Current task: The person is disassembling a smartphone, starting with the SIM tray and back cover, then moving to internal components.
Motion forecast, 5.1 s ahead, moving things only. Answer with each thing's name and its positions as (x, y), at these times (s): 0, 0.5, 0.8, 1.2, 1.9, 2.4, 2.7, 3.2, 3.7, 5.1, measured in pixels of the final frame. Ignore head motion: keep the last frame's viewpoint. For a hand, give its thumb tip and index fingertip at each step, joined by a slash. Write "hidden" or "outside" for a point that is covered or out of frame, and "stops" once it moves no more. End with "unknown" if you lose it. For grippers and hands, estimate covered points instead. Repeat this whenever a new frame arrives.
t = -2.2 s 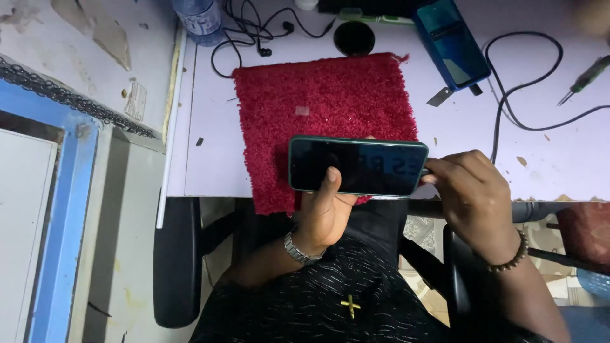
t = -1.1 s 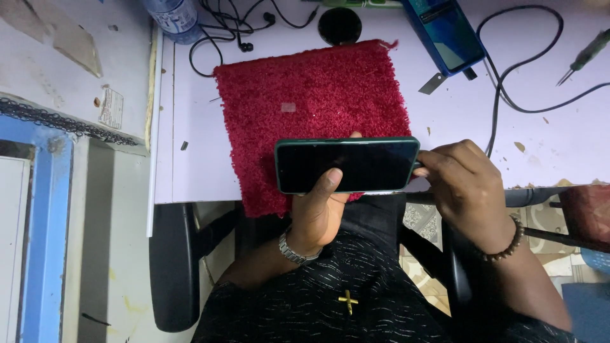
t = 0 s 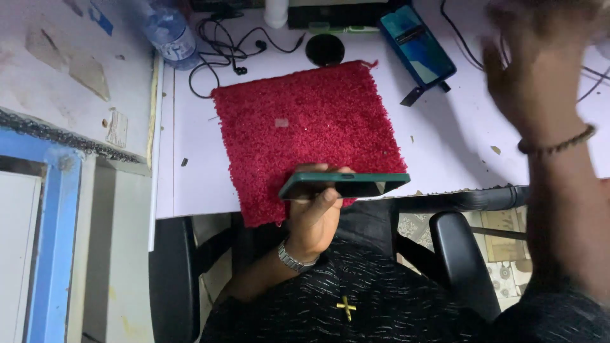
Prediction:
dark grey smartphone: (345, 188) (337, 162) (325, 159) (326, 158) (323, 162) (338, 168) (341, 182) (342, 182) (338, 188) (246, 195)
green phone case: (347, 177) (349, 142) (344, 151) (348, 150) (345, 153) (346, 144) (365, 148) (358, 148) (369, 168) (347, 158)
black charging cable: (474, 59) (520, 73) stops
left hand: (334, 191)/(325, 163) (330, 184)/(304, 152) (315, 161)/(308, 134) (314, 162)/(306, 141) (309, 161)/(305, 140) (316, 185)/(234, 159) (348, 206)/(323, 156) (342, 208)/(326, 157) (344, 224)/(318, 159) (247, 195)/(261, 156)
right hand: (478, 32)/(499, 14) (384, 181)/(373, 169) (374, 198)/(351, 162) (377, 206)/(349, 162) (373, 209)/(354, 167) (374, 195)/(365, 158) (372, 183)/(351, 161) (386, 189)/(364, 183) (380, 198)/(361, 191) (372, 142)/(372, 127)

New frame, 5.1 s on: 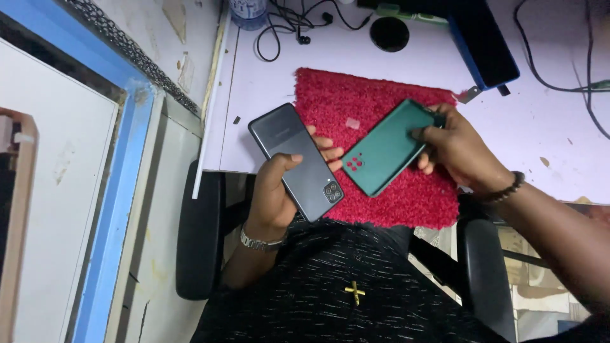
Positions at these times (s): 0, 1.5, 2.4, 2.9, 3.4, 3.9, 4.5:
dark grey smartphone: (295, 162) (420, 173) (383, 157) (358, 132) (338, 126) (343, 124) (342, 129)
green phone case: (391, 147) (319, 53) stops
green precision screwdriver: (599, 87) (599, 87) (604, 87) (566, 86) (394, 142) stops
left hand: (299, 162)/(315, 128) (436, 132)/(432, 108) (393, 155)/(401, 169) (361, 123)/(378, 143) (358, 124)/(338, 101) (365, 129)/(341, 118) (360, 131)/(339, 122)
right hand: (420, 135)/(421, 120) (437, 194)/(447, 142) outside (534, 127)/(539, 127) (369, 165)/(363, 153) (366, 186)/(358, 161) (370, 190)/(362, 164)

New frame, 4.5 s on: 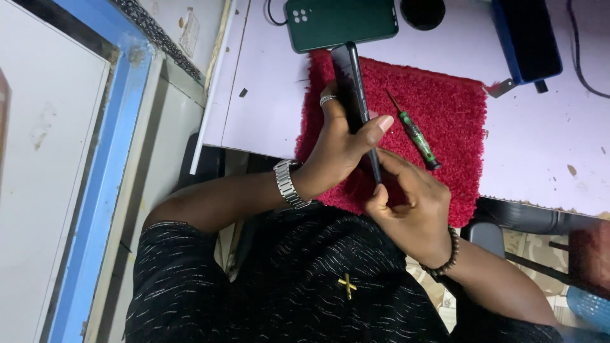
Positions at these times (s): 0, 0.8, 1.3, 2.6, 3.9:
dark grey smartphone: (358, 111) (372, 99) (373, 105) (393, 123) (406, 128)
left hand: (378, 116)/(355, 103) (373, 100)/(358, 74) (382, 118)/(356, 73) (398, 150)/(378, 86) (366, 130)/(400, 89)
right hand: (382, 182)/(377, 154) (390, 179)/(386, 146) (385, 178)/(384, 149) (408, 162)/(417, 126) (407, 185)/(409, 130)

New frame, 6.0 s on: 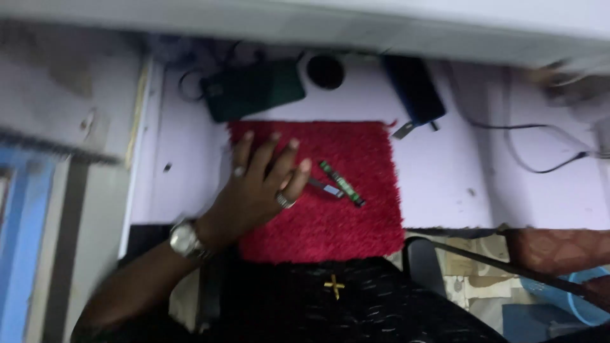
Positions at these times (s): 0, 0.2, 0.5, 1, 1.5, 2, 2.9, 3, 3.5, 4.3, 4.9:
dark grey smartphone: (297, 177) (291, 174) (295, 175) (294, 176) (292, 176) (293, 175) (291, 172) (293, 171) (293, 173) (291, 192) (288, 178)
small black SIM ejector pin: hidden hidden (350, 182) (343, 181) (345, 180) (345, 182) (340, 186) (351, 183) (346, 151) stops
silver SIM tray: hidden hidden hidden hidden hidden hidden hidden hidden hidden (345, 216) (349, 166)
left hand: (289, 171)/(309, 166) (301, 172)/(315, 168) (307, 174)/(325, 170) (304, 172)/(321, 169) (309, 173)/(324, 171) (308, 173)/(322, 169) (311, 177)/(321, 165) (308, 175)/(320, 165) (305, 173)/(318, 167) (306, 182)/(331, 193) (310, 170)/(311, 171)

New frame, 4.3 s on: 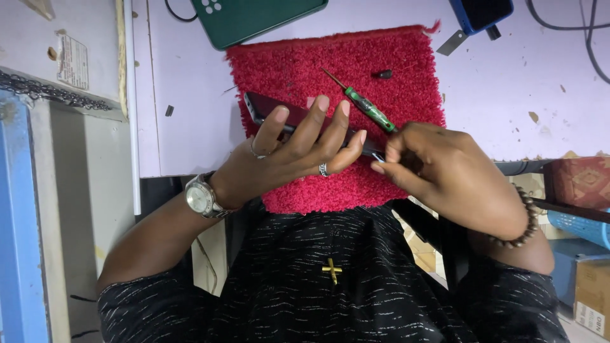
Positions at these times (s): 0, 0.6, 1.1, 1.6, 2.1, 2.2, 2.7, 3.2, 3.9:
dark grey smartphone: (313, 129) (309, 112) (289, 106) (303, 111) (309, 112) (308, 113) (314, 111) (335, 127) (332, 131)
silver SIM tray: (377, 157) (380, 110) stops
left hand: (330, 118)/(363, 129) (335, 102)/(340, 100) (310, 155)/(294, 86) (316, 150)/(313, 107) (334, 181)/(317, 116) (333, 180)/(317, 117) (336, 179)/(288, 80) (342, 178)/(298, 91) (336, 163)/(299, 94)
right hand: (381, 172)/(392, 166) (409, 81)/(421, 64) (339, 190)/(327, 142) (330, 188)/(322, 142) (336, 192)/(326, 139) (338, 192)/(325, 137) (344, 189)/(336, 142) (373, 160)/(376, 105) (370, 161)/(374, 122)

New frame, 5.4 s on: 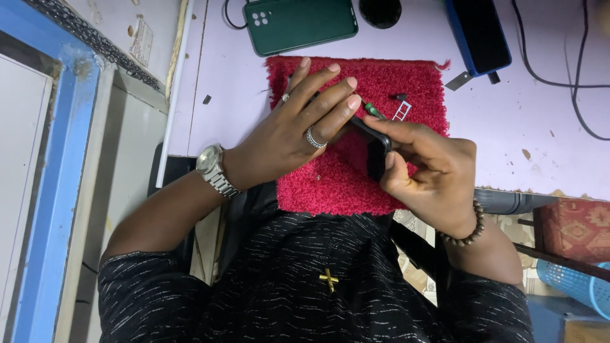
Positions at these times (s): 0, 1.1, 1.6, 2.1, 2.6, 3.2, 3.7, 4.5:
dark grey smartphone: (351, 138) (299, 102) (302, 107) (300, 106) (307, 105) (329, 98) (344, 110) (348, 128)
left hand: (329, 123)/(356, 102) (320, 103)/(284, 52) (316, 102)/(281, 54) (315, 103)/(276, 54) (330, 118)/(273, 55) (360, 175)/(299, 77) (363, 190)/(316, 87) (363, 194)/(326, 101)
right hand: (382, 148)/(374, 122) (337, 159)/(354, 131) (346, 171)/(330, 135) (343, 166)/(330, 137) (348, 169)/(334, 132) (356, 157)/(347, 114) (354, 158)/(355, 133) (361, 161)/(358, 137)

